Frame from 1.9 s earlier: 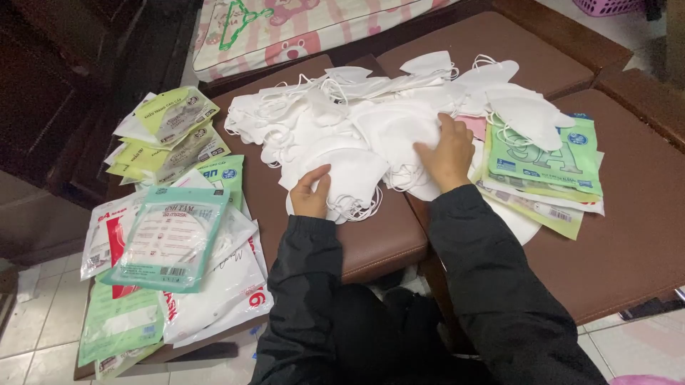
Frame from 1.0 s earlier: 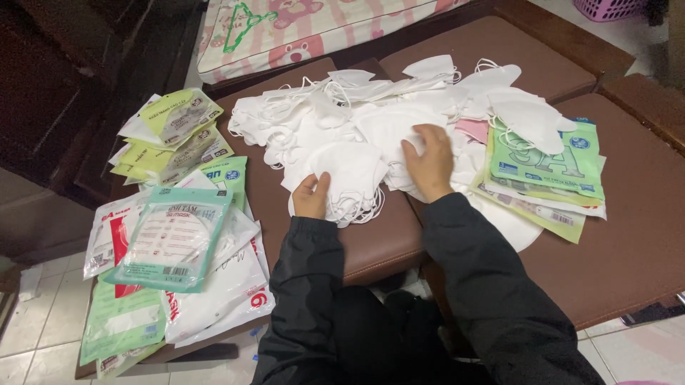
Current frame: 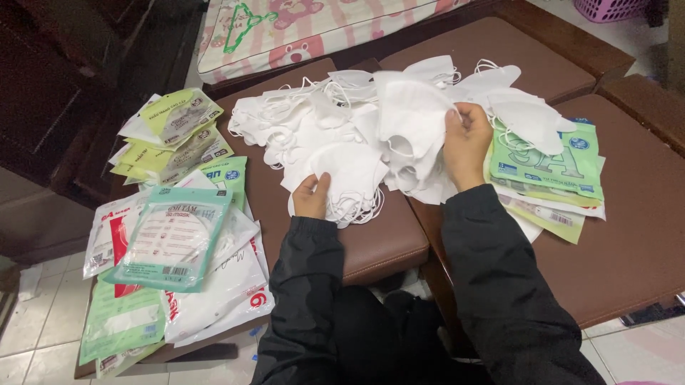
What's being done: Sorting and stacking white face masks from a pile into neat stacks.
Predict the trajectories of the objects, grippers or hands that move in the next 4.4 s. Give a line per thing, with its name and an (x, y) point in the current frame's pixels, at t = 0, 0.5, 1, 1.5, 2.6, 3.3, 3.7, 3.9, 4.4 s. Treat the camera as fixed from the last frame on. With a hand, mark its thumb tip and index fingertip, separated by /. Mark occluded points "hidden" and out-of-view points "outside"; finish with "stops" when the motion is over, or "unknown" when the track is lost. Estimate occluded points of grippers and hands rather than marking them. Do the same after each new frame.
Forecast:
white face mask: (411, 113) (366, 143) (383, 118) (353, 167) hidden hidden hidden hidden hidden
white face mask: hidden hidden hidden (404, 126) (384, 134) (374, 136) (351, 161) stops
left hand: (324, 174)/(325, 174) (321, 174)/(323, 177) (326, 171)/(326, 170) (332, 173)/(323, 166) (316, 174)/(319, 165) (313, 173)/(288, 156) (320, 169)/(312, 169) (308, 170)/(304, 173) (316, 169)/(321, 166)
right hand: (455, 112)/(455, 107) (401, 136)/(403, 134) (417, 120)/(417, 118) (386, 148)/(388, 143) (414, 129)/(417, 123) (404, 133)/(407, 129) (374, 152)/(375, 147) (395, 142)/(396, 139) (378, 149)/(380, 146)

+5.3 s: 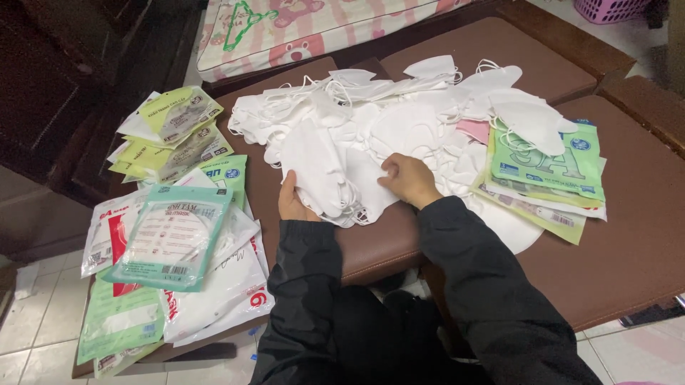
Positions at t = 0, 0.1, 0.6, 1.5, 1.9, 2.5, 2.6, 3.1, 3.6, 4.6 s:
stack of white face masks: (318, 171) (323, 170) (345, 191) (318, 173) (341, 186) (296, 170) (297, 170) (333, 184) (287, 171) (324, 173)
white face mask: (367, 180) (377, 172) (352, 176) hidden hidden hidden hidden hidden hidden hidden
white face mask: hidden hidden (405, 125) (393, 135) (345, 170) hidden hidden hidden hidden hidden
white face mask: hidden hidden hidden hidden hidden (350, 176) (353, 176) (344, 158) hidden hidden
left hand: (291, 163)/(301, 154) (295, 169)/(299, 165) (327, 170)/(325, 170) (290, 170)/(286, 168) (323, 170)/(318, 168) (275, 168)/(287, 155) (274, 167)/(284, 152) (306, 165)/(302, 164) (261, 174)/(278, 159) (308, 165)/(298, 163)
right hand: (378, 179)/(386, 165) (390, 151)/(392, 147) (368, 158)/(372, 152) (399, 137)/(407, 133) (356, 168)/(364, 158) (357, 185)/(368, 166) (365, 174)/(373, 166) (370, 148)/(376, 144) (333, 193)/(364, 151) (415, 141)/(436, 127)

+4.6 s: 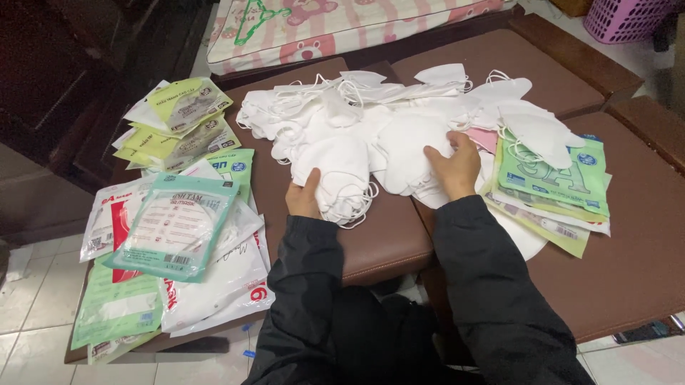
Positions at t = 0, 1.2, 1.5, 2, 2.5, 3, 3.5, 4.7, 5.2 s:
stack of white face masks: (334, 174) (339, 181) (337, 187) (347, 187) (344, 177) (342, 179) (341, 179) (346, 176) (345, 182)
white face mask: (412, 144) (409, 144) (372, 149) (350, 168) hidden hidden hidden hidden hidden
white face mask: hidden hidden hidden (413, 139) (409, 146) (409, 154) (406, 162) hidden hidden
white face mask: hidden hidden hidden hidden hidden hidden hidden (410, 161) (378, 147)
left hand: (320, 165)/(309, 162) (328, 170)/(321, 171) (327, 174)/(320, 176) (324, 175)/(320, 168) (322, 172)/(321, 185) (327, 171)/(324, 184) (327, 171)/(325, 183) (332, 170)/(328, 170) (329, 168)/(325, 169)
right hand: (426, 148)/(448, 135) (440, 128)/(443, 120) (411, 138)/(417, 134) (382, 161)/(383, 162) (415, 150)/(434, 128) (437, 138)/(437, 135) (425, 152)/(431, 145) (418, 156)/(427, 149) (399, 141)/(416, 152)

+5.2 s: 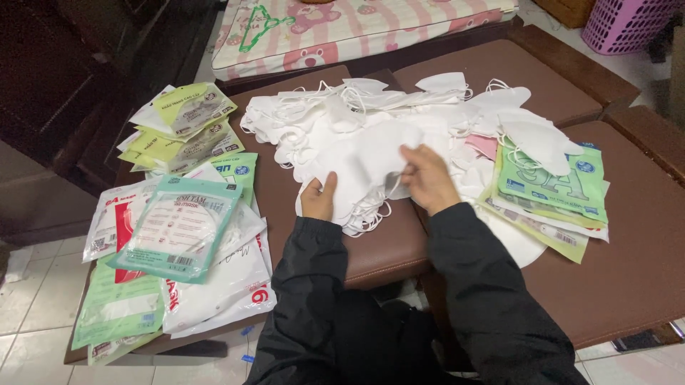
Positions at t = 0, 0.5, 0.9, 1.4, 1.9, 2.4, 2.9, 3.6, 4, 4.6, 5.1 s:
stack of white face masks: (347, 187) (350, 179) (350, 180) (346, 183) (346, 183) (348, 184) (348, 184) (347, 183) (347, 182) (349, 189) (314, 169)
white face mask: hidden (410, 154) (409, 158) (379, 147) hidden hidden hidden hidden hidden hidden hidden
white face mask: hidden hidden hidden hidden (402, 162) (409, 146) (416, 153) (401, 166) (403, 154) (351, 165) hidden
left hand: (331, 172)/(327, 173) (331, 175)/(327, 174) (330, 174)/(325, 172) (331, 175)/(328, 175) (335, 175)/(330, 172) (335, 176)/(329, 172) (335, 176)/(328, 172) (337, 176)/(331, 171) (338, 176)/(325, 166) (345, 177)/(324, 164) (302, 176)/(298, 167)
right hand: (400, 147)/(417, 158) (418, 158)/(435, 142) (425, 166)/(429, 158) (399, 155)/(404, 141) (402, 166)/(412, 144) (419, 166)/(421, 151) (454, 144)/(458, 134) (399, 169)/(427, 134) (412, 151)/(419, 146) (365, 165)/(380, 149) (361, 191)/(381, 162)

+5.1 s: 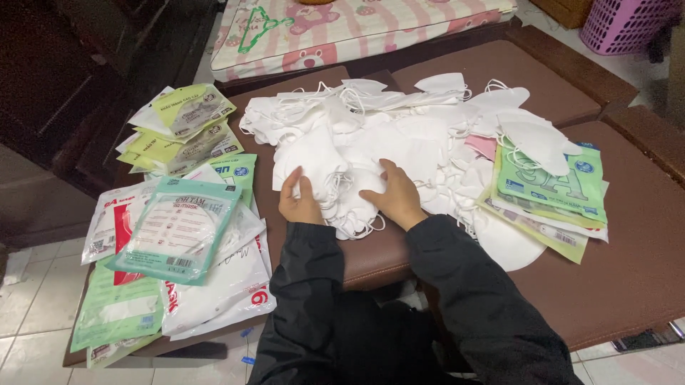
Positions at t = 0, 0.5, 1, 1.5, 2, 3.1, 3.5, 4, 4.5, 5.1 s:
stack of white face masks: (315, 171) (321, 171) (344, 190) (325, 172) (348, 189) (318, 171) (344, 191) (342, 180) (342, 181) (330, 175)
white face mask: (366, 176) (400, 149) (350, 168) hidden hidden hidden hidden hidden hidden hidden
white face mask: hidden hidden hidden (392, 174) (357, 169) hidden hidden hidden hidden hidden
white face mask: hidden hidden hidden hidden hidden (390, 162) (357, 177) hidden hidden hidden
left hand: (302, 178)/(299, 169) (313, 179)/(313, 168) (335, 177)/(334, 180) (317, 172)/(309, 168) (336, 173)/(329, 169) (305, 174)/(306, 169) (332, 174)/(331, 172) (331, 175)/(322, 172) (332, 174)/(324, 171) (314, 171)/(309, 171)
right hand: (361, 193)/(382, 164) (418, 140)/(425, 137) (370, 164)/(373, 161) (398, 174)/(411, 162) (384, 158)/(388, 150) (420, 148)/(422, 143) (388, 157)/(388, 153) (411, 171)/(430, 141) (419, 157)/(427, 152) (388, 157)/(390, 150)

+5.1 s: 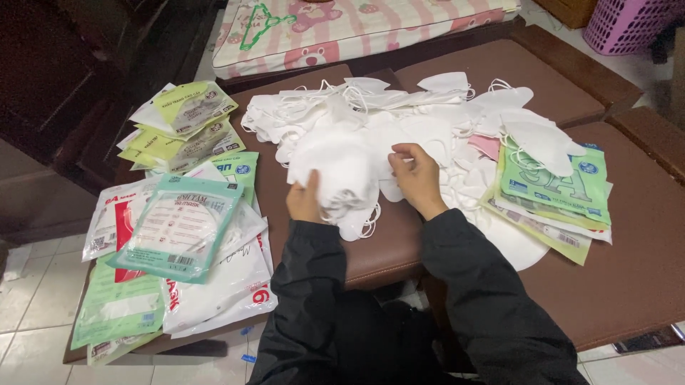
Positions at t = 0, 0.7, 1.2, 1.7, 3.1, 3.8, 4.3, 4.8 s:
stack of white face masks: (334, 173) (309, 168) (309, 169) (340, 183) (380, 202) (394, 205) (401, 211) (387, 189)
white face mask: hidden (359, 197) (365, 174) (375, 156) hidden hidden hidden hidden
left hand: (318, 169)/(313, 169) (293, 171)/(297, 161) (294, 173)/(295, 165) (328, 169)/(323, 171) (349, 205)/(358, 170) (397, 195)/(385, 195) (403, 208)/(402, 190) (378, 176)/(392, 170)
right hand: (392, 156)/(394, 149) (377, 179)/(384, 173) (387, 167)/(390, 161) (398, 151)/(403, 158) (386, 204)/(395, 179) (400, 213)/(407, 188) (404, 208)/(410, 181) (428, 191)/(425, 174)

